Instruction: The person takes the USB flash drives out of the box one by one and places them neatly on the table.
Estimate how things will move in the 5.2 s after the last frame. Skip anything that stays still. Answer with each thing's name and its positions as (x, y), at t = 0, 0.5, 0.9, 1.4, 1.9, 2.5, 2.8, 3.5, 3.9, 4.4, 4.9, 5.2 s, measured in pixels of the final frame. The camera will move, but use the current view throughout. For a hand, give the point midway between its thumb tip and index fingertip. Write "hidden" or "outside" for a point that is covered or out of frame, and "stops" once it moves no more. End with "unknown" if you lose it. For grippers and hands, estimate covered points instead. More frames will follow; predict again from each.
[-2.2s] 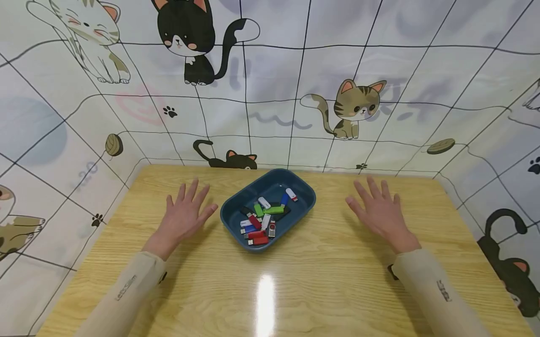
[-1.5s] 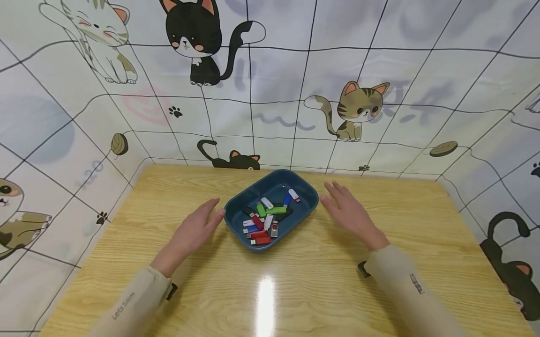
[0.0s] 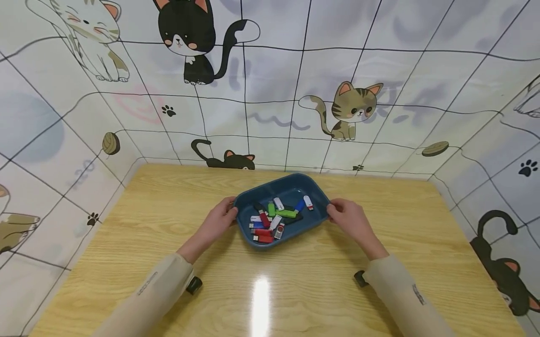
dark blue plastic box: (281, 210) (292, 212) stops
white USB flash drive: (278, 203) (278, 203) (278, 203) (278, 203) (287, 208) (287, 201) (291, 196) (329, 195) (355, 200) (367, 215) (366, 220) (365, 222)
left hand: (240, 203) (250, 198) (251, 200) stops
right hand: (330, 206) (342, 213) (345, 196) (302, 192) (293, 206) (291, 205) (295, 202) (327, 199) (353, 202) (368, 218) (369, 224) (369, 224)

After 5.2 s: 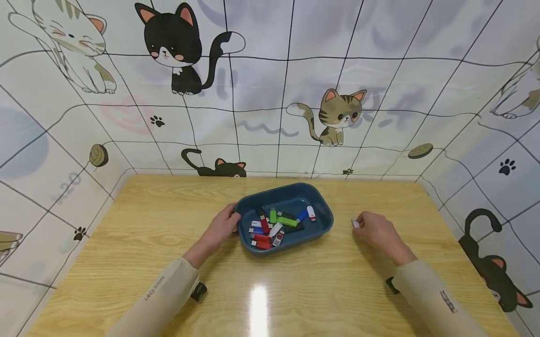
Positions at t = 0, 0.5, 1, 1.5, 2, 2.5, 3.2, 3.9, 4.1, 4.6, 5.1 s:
black USB flash drive: (294, 229) (294, 229) (294, 229) (291, 227) (291, 227) (291, 225) (319, 204) (369, 219) (372, 224) (371, 227) (370, 229)
right hand: (360, 227) (339, 208) (296, 230) (293, 229) (293, 231) (292, 229) (319, 208) (371, 218) (374, 222) (373, 224) (374, 231)

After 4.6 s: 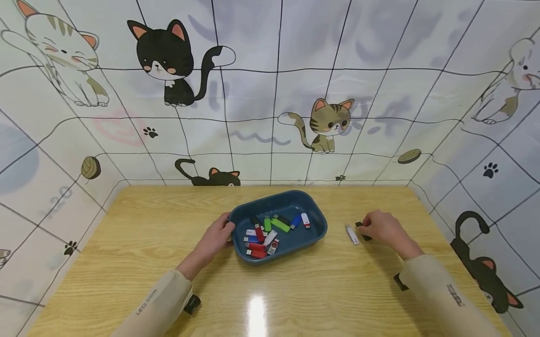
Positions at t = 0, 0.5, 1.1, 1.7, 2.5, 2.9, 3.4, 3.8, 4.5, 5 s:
right hand: (367, 229) (367, 236) (366, 234) (363, 208) (337, 203) (309, 207) (287, 214) (280, 218) (279, 225) (280, 228)

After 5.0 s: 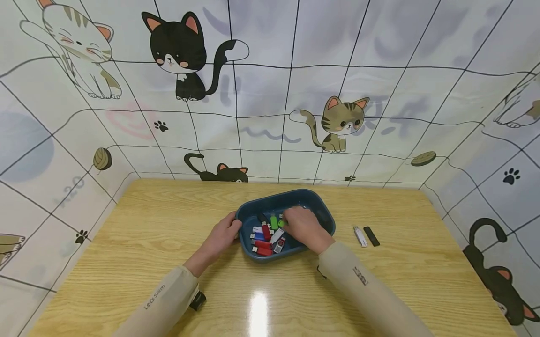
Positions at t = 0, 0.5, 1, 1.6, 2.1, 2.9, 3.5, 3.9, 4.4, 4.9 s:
green USB flash drive: (282, 223) (284, 221) (298, 212) (317, 206) (342, 207) (371, 216) (383, 227) (384, 232) stops
right hand: (287, 227) (287, 224) (302, 214) (320, 209) (345, 210) (374, 216) (385, 225) (387, 229) stops

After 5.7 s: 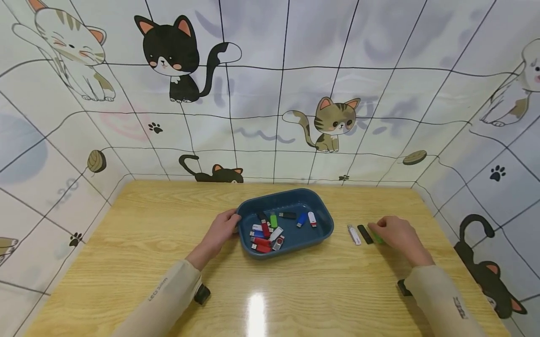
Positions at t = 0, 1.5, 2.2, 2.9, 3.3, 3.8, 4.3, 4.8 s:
right hand: (377, 231) (323, 209) (304, 220) (300, 225) stops

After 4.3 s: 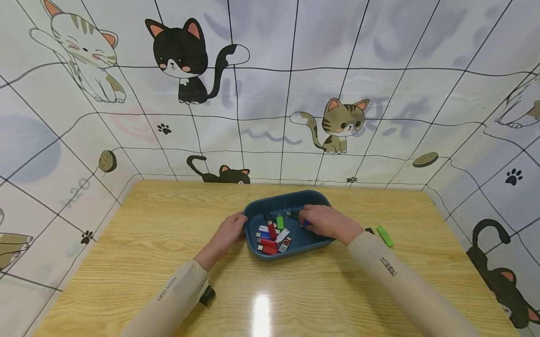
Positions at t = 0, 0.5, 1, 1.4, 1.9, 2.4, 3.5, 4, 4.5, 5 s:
blue USB flash drive: (305, 223) (307, 221) (313, 218) (325, 217) (350, 213) (375, 213) (397, 231) (396, 234) (398, 238) hidden
right hand: (308, 227) (307, 225) (314, 221) (328, 220) (352, 215) (377, 216) (402, 234) (401, 233) (398, 219) (377, 214)

